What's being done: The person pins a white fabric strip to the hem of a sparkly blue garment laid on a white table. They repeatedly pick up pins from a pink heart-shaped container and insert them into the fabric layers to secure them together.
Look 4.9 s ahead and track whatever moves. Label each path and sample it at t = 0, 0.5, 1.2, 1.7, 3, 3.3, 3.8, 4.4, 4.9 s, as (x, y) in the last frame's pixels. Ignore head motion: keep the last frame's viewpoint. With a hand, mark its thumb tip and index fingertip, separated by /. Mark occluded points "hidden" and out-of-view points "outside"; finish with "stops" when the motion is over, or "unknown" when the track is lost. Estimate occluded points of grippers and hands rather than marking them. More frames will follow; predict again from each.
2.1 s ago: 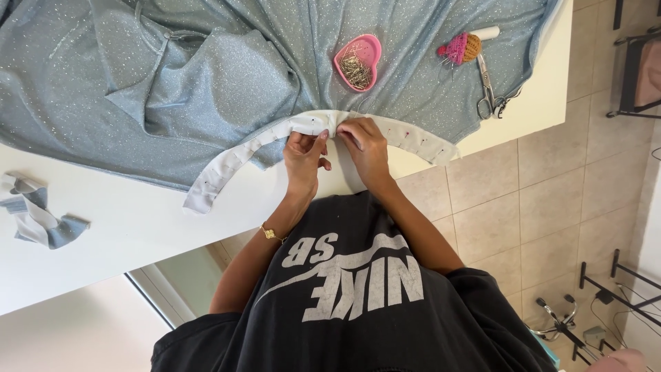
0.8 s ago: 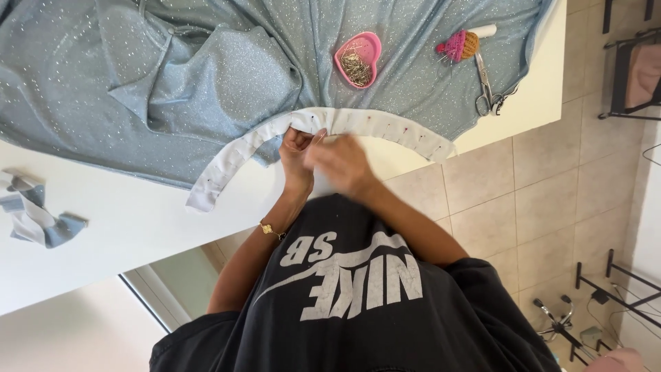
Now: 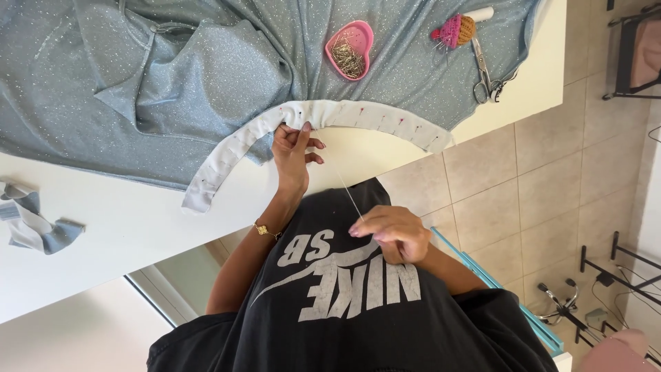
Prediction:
white fabric strip pinned to blue garment: (308, 113) (304, 109) (301, 109) (309, 111) (303, 118) (303, 118) (299, 120) (291, 124) (296, 118)
sewing needle with white thread: (353, 229) (339, 168) (360, 141) (360, 141) (275, 207) (284, 209) (365, 140) (371, 143) (426, 188)
left hand: (307, 124)/(301, 130) (309, 121)/(304, 127) (293, 114)/(292, 122) (318, 133)/(316, 135) (267, 165)/(280, 172) (285, 170)/(297, 178) (250, 165)/(233, 138) (297, 167)/(298, 147) (294, 142)/(300, 124)
right hand: (377, 234)/(374, 245) (338, 168)/(335, 167) (396, 156)/(417, 121) (394, 148)/(411, 114) (285, 196)/(288, 187) (302, 195)/(302, 189) (381, 113)/(378, 113) (373, 129)/(369, 128) (412, 170)/(409, 169)

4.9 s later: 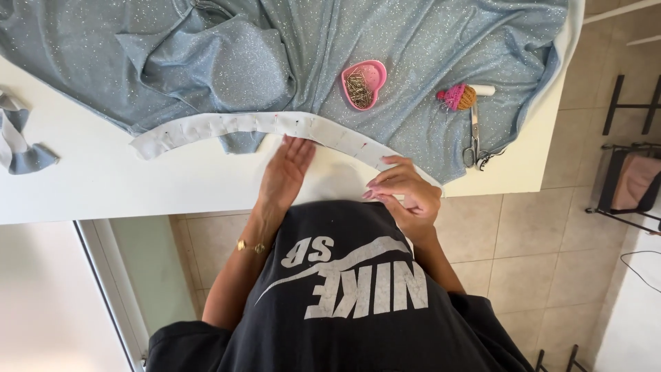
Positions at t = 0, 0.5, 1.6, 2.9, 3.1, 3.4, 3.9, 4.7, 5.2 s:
sewing needle with white thread: (368, 190) (314, 128) (309, 132) (305, 131) (307, 134) (310, 132) (308, 132) (303, 133) (264, 143)
left hand: (284, 143)/(295, 130) (292, 130)/(288, 133) (301, 133)/(290, 135) (302, 132)/(292, 134) (300, 132)/(290, 132) (299, 132)/(288, 129) (302, 136)/(291, 129) stops
right hand: (375, 190)/(371, 188) (329, 130)/(321, 122) (324, 136)/(319, 137) (321, 136)/(318, 137) (323, 139)/(321, 139) (324, 138)/(323, 136) (322, 136)/(320, 137) (316, 138)/(318, 130) (279, 156)/(281, 157)

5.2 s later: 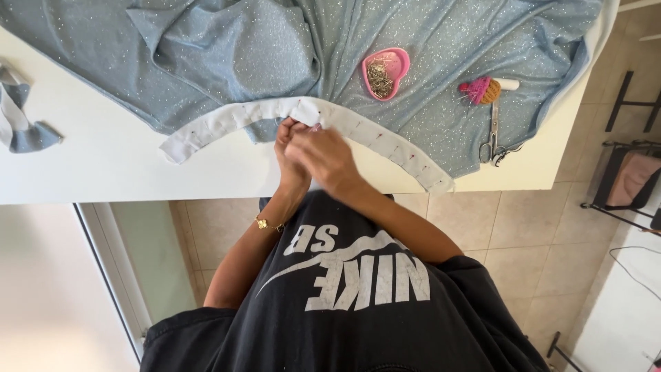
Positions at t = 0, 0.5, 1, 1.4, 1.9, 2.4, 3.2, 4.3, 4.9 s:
sewing needle with white thread: (292, 142) (341, 205) (357, 197) (352, 137) (393, 155) (372, 138) (322, 129) stops
left hand: (313, 130)/(297, 121) (311, 130)/(294, 121) (311, 131)/(295, 120) (307, 127)/(303, 119) (311, 120)/(309, 113) (297, 117)/(303, 115) (309, 126)/(303, 123) (311, 127)/(303, 122) (308, 123)/(307, 127)
right hand: (297, 151)/(298, 151) (356, 199)/(356, 195) (369, 197)/(367, 196) (358, 134)/(358, 134) (399, 153)/(400, 154) (375, 134)/(376, 133) (330, 131)/(330, 129) (325, 127)/(327, 125) (331, 128)/(329, 126)

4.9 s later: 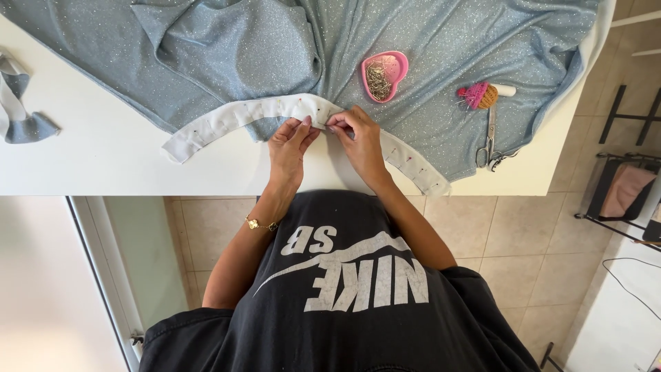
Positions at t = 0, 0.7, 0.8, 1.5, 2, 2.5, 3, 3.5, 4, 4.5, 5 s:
sewing needle with white thread: (323, 125) (322, 125) (320, 123) (271, 149) (312, 204) (324, 116) (308, 122) (318, 123) (316, 126) (313, 127) (311, 123)
left hand: (308, 121)/(307, 124) (308, 123)/(305, 125) (310, 122)/(305, 124) (310, 123)/(305, 123) (302, 121)/(300, 123) (286, 117)/(303, 106) (292, 110)/(298, 112) (291, 108)/(287, 107) (296, 108)/(295, 111) (300, 114)/(291, 113) (303, 119)/(293, 125)
right hand: (331, 125)/(329, 123) (329, 124)/(329, 123) (326, 121)/(327, 121) (276, 155)/(275, 155) (328, 201)/(326, 196) (329, 117)/(330, 111) (319, 126)/(314, 120) (324, 128)/(323, 122) (324, 128)/(323, 125) (323, 128)/(321, 125) (318, 126)/(316, 124)

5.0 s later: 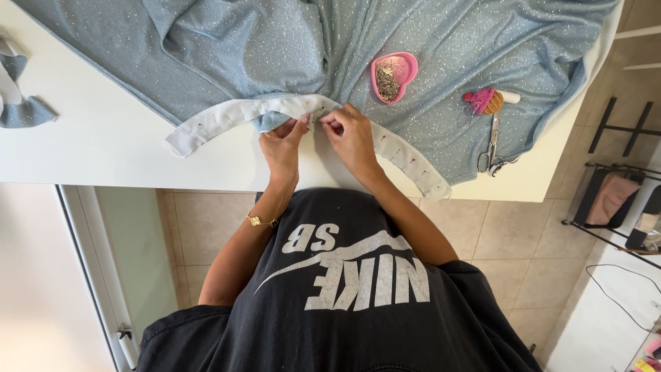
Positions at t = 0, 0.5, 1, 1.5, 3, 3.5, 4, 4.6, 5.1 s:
sewing needle with white thread: (317, 121) (318, 125) (318, 124) (316, 122) (317, 125) (305, 122) (246, 171) (308, 154) (340, 136)
left hand: (309, 116)/(299, 122) (310, 113)/(303, 113) (310, 116)/(305, 115) (308, 118)/(302, 123) (304, 119)/(304, 121) (301, 121)/(303, 122) (299, 123)/(296, 132) (295, 120)/(294, 119) (272, 121)/(278, 116)
right hand: (324, 124)/(322, 122) (328, 127)/(327, 125) (327, 126)/(325, 123) (324, 126)/(321, 123) (325, 124)/(327, 121) (310, 121)/(310, 114) (250, 178)/(244, 178) (309, 163)/(306, 159) (349, 137)/(346, 134)

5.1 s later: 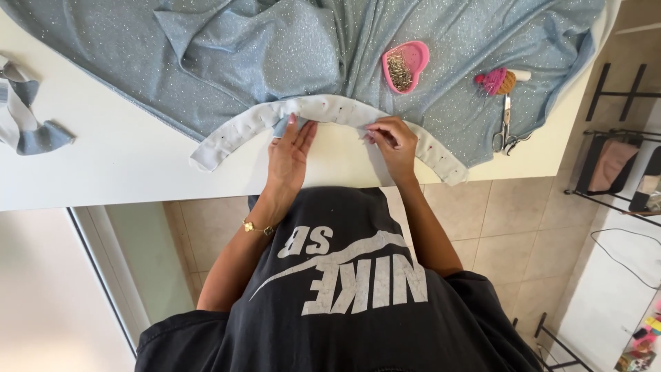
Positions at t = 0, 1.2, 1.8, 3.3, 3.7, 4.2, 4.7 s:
white fabric strip pinned to blue garment: (330, 107) (312, 112) (338, 110) (329, 110) stops
sewing needle with white thread: (362, 128) (311, 111) (358, 164) (329, 122) (332, 124) (329, 124) (326, 123)
left hand: (294, 119)/(299, 114) (261, 150)/(256, 141) (313, 149)/(331, 135) (321, 118)/(319, 121) (319, 120)/(316, 123) (319, 122)/(316, 128) (321, 127)/(321, 133)
right hand: (371, 128)/(369, 125) (316, 114)/(315, 112) (364, 175)/(362, 174) (340, 120)/(335, 117) (342, 124)/(337, 122) (339, 125)/(334, 122) (333, 123)/(330, 120)

